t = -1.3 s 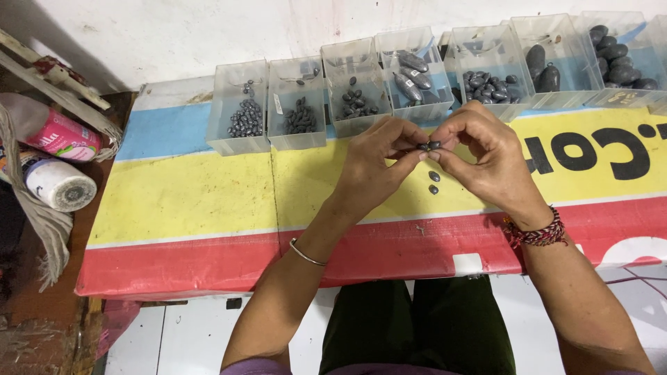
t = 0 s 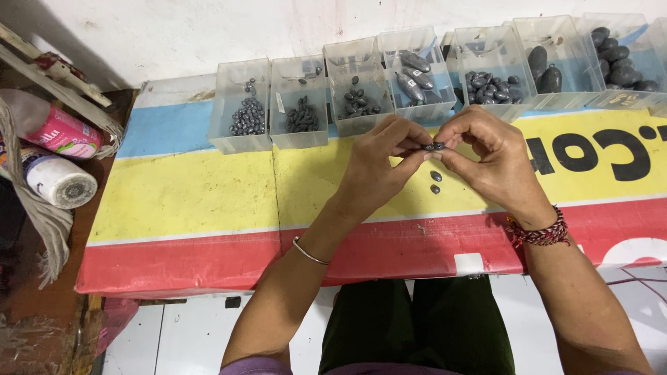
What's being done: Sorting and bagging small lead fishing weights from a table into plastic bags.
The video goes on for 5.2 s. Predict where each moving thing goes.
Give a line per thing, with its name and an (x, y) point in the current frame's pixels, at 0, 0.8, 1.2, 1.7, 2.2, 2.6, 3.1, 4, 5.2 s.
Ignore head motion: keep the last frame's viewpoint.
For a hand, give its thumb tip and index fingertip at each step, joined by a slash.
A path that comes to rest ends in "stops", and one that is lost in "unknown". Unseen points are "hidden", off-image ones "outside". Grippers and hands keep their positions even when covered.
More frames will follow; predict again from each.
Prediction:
small oval lead weight: (439, 146) (422, 152) (421, 150) hidden hidden hidden hidden hidden hidden
small oval lead weight: (437, 156) hidden hidden hidden hidden (440, 137) stops
small oval lead weight: (436, 176) (436, 176) (436, 176) (436, 176) (436, 176) (435, 162) (428, 138) stops
left hand: (426, 152)/(428, 140) (414, 152)/(419, 141) (417, 151)/(415, 138) (356, 104)/(357, 98) (430, 172)/(429, 163) (435, 162)/(438, 155) (422, 141)/(427, 129) stops
right hand: (432, 152)/(435, 139) (425, 164)/(425, 149) (424, 164)/(422, 146) (416, 152)/(405, 142) (430, 147)/(431, 141) (444, 140)/(437, 128) (441, 146)/(439, 128) stops

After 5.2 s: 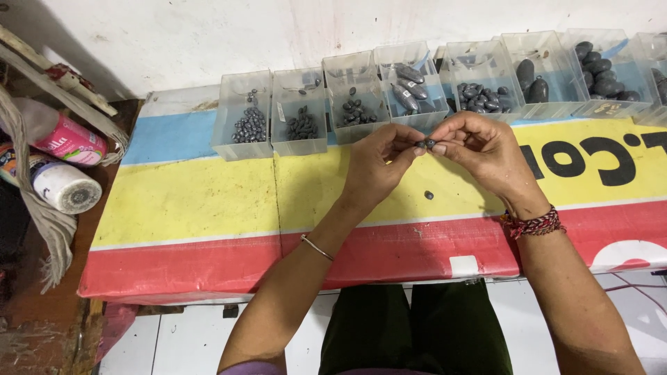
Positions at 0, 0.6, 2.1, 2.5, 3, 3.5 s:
small oval lead weight: (428, 195) (428, 195) (428, 195) (430, 174) (432, 146) (427, 149)
left hand: (420, 150)/(421, 137) (420, 149)/(419, 136) (361, 111)/(358, 105) (370, 123)/(369, 117) (427, 161)/(427, 156) (426, 155)/(419, 160)
right hand: (432, 150)/(432, 136) (431, 149)/(431, 135) (427, 175)/(418, 168) (430, 198)/(423, 192) (434, 156)/(436, 133) (428, 154)/(430, 143)

